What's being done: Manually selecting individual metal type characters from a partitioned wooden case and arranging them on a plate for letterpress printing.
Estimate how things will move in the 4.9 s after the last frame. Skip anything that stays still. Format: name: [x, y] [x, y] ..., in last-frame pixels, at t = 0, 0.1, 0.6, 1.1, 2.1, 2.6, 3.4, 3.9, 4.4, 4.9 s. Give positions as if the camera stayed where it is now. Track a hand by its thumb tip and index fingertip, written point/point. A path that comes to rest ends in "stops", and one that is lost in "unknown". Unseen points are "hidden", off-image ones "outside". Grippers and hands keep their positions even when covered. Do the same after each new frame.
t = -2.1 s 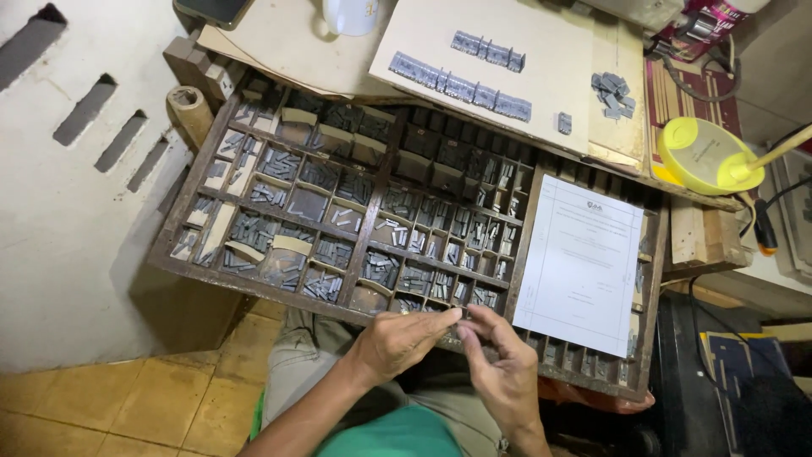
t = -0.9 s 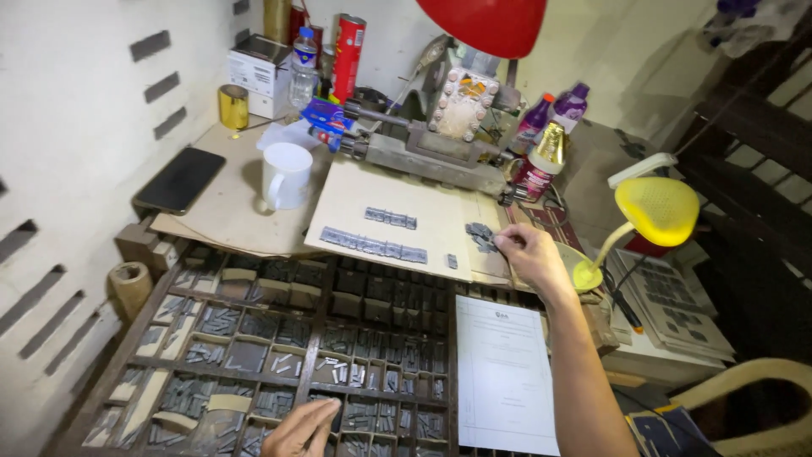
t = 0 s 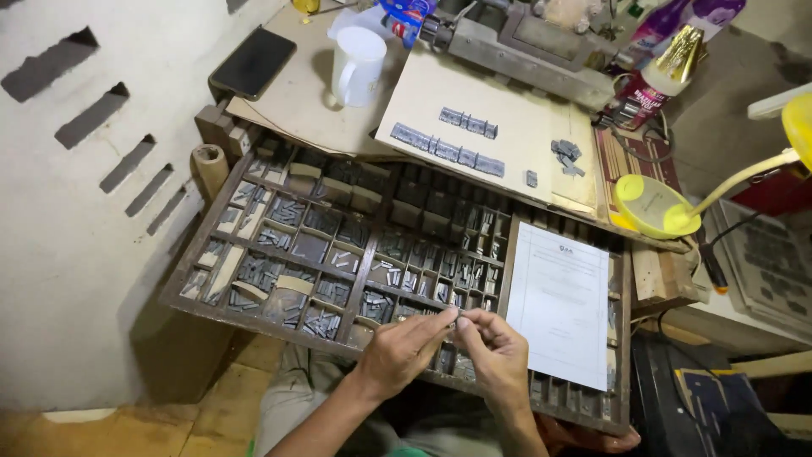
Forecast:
small bunch of metal type: [454, 319] [457, 324] [454, 335] [458, 345] [503, 204] [528, 125] [506, 126] [505, 128] [519, 133] [520, 136]
left hand: [448, 332]/[452, 311] [446, 337]/[454, 318] [443, 347]/[452, 325] [443, 348]/[454, 332] [462, 375]/[463, 328] [373, 305]/[372, 279] [361, 307]/[365, 281] stops
right hand: [463, 323]/[455, 317] [461, 328]/[454, 320] [460, 336]/[454, 327] [464, 346]/[449, 332] [450, 339]/[449, 340] [534, 132]/[535, 140] [514, 127]/[501, 124] [504, 143]/[501, 128] [522, 147]/[514, 136] [524, 147]/[526, 142]

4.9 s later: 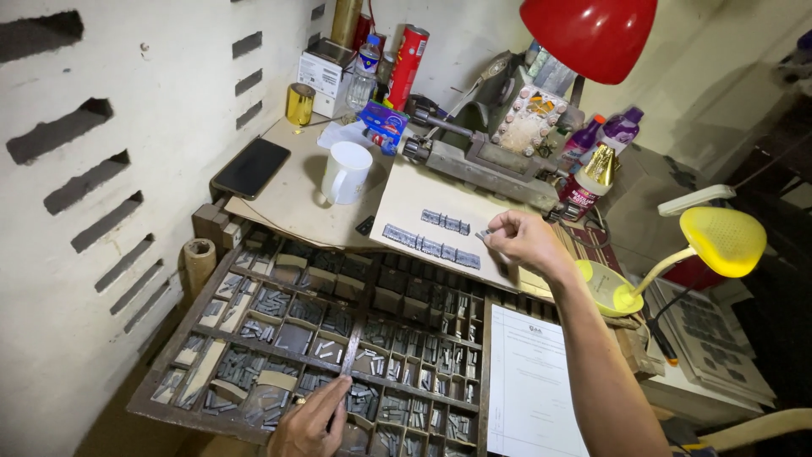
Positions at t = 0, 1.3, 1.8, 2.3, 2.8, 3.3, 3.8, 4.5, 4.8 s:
small bunch of metal type: [483, 235] [482, 230] [473, 227] [466, 229] [460, 227] stops
left hand: [342, 407]/[349, 378] [343, 408]/[349, 379] [342, 407]/[349, 379] [341, 409]/[350, 378] [340, 411]/[350, 378] [338, 411]/[348, 379] [340, 412]/[348, 381] [348, 398]/[353, 379] [345, 391]/[354, 378]
right hand: [488, 244]/[489, 240] [487, 246]/[479, 230] [473, 234]/[473, 227] [466, 239]/[463, 229] [459, 241]/[456, 219] [473, 225]/[474, 202] [569, 343]/[551, 366] [476, 432]/[471, 427] [474, 432]/[469, 427]

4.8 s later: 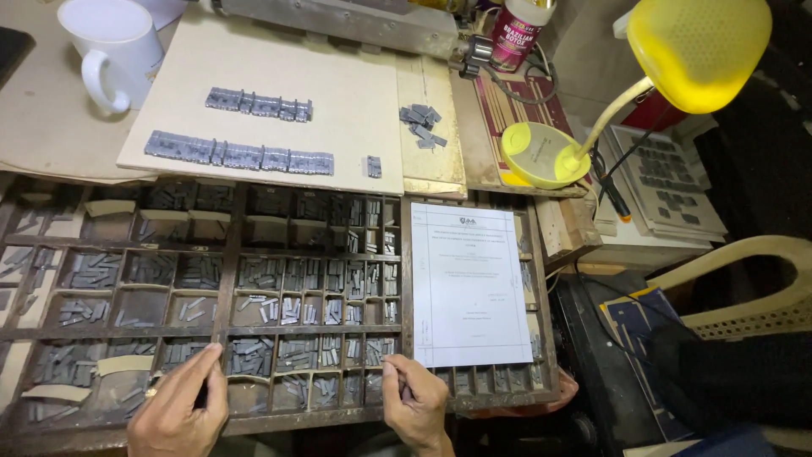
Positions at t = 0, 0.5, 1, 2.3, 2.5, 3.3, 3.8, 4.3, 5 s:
small bunch of metal type: hidden hidden hidden hidden [60, 281] [271, 379] [178, 355] [149, 360] [154, 379]
left hand: [212, 362]/[219, 345] [213, 359]/[219, 343] [209, 360]/[217, 345] [180, 406]/[191, 390] [184, 400]/[189, 398] [267, 405]/[246, 387] [179, 386]/[173, 369] [148, 381]/[141, 361] [160, 392]/[150, 374]
right hand: [386, 366]/[381, 360] [385, 366]/[378, 360] [385, 366]/[380, 360] [39, 224]/[56, 229] [58, 281]/[72, 281] [289, 381]/[285, 362] [188, 348]/[188, 338] [146, 296]/[158, 313] [239, 345]/[234, 319]

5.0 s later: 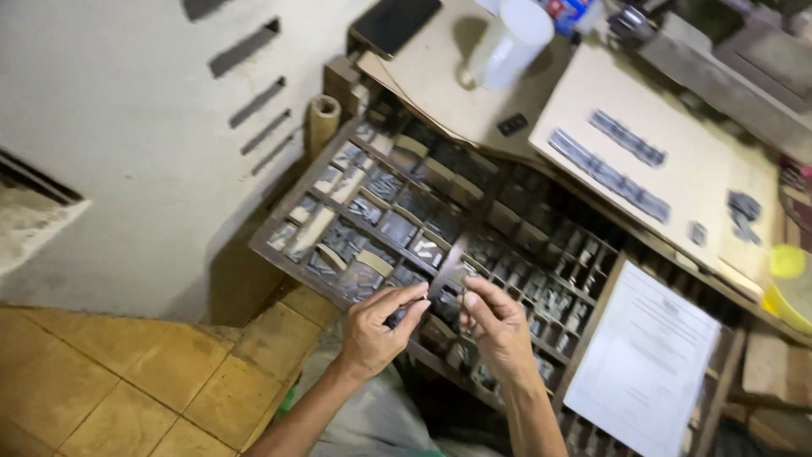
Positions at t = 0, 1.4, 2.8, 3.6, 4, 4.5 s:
small bunch of metal type: [428, 293] hidden hidden [508, 398] [512, 410] [517, 403]
right hand: [469, 300]/[468, 277] [770, 240]/[759, 235] [762, 246]/[746, 244] [523, 404]/[516, 400] [516, 418]/[515, 410] [517, 410]/[521, 415]

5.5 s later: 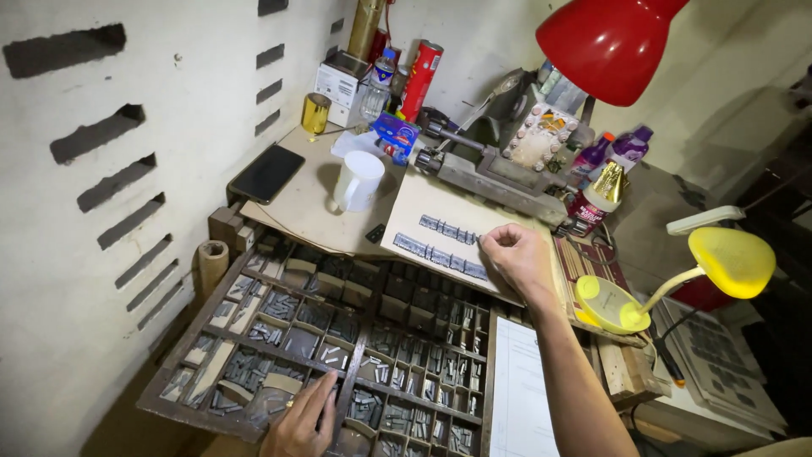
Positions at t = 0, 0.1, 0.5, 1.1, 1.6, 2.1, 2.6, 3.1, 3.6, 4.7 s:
left hand: [335, 399]/[335, 374] [335, 400]/[336, 373] [332, 402]/[337, 373] [329, 405]/[340, 376] [326, 395]/[340, 379] [348, 398]/[330, 418] [341, 390]/[330, 418] [344, 389]/[330, 423] [338, 401]/[334, 393] [346, 402]/[333, 417]
right hand: [481, 242]/[482, 246] [478, 240]/[480, 244] [481, 251]/[479, 241] [473, 249]/[473, 235] [515, 246]/[516, 221] [492, 453]/[484, 454] [492, 451]/[482, 453] [489, 452]/[483, 452] [438, 413]/[435, 401] [434, 399]/[433, 396]

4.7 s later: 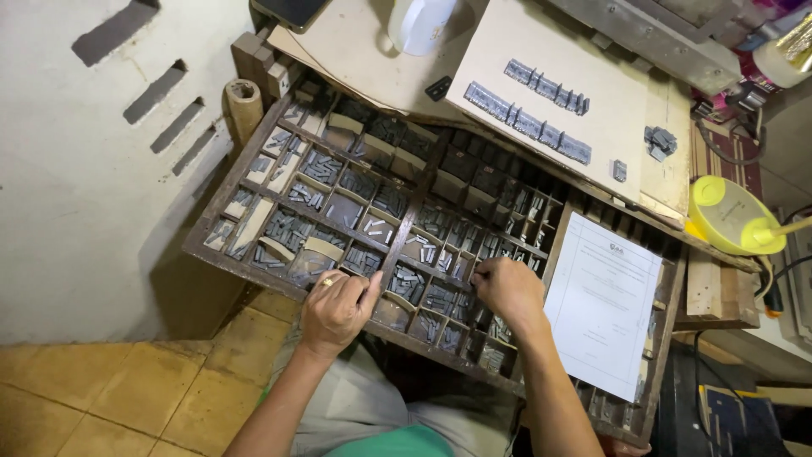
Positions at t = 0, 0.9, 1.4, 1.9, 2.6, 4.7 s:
thin metal type piece: [475, 278] [484, 299] [479, 316] [429, 309] hidden hidden
left hand: [380, 276]/[365, 289] [377, 280]/[364, 293] [415, 324]/[412, 313] [416, 323]/[420, 309] [429, 389]/[441, 357] [389, 332]/[400, 287]
right hand: [476, 284]/[475, 281] [489, 307]/[485, 291] [485, 319]/[478, 319] [436, 310]/[430, 318] [312, 268]/[313, 281] [666, 135]/[658, 130]

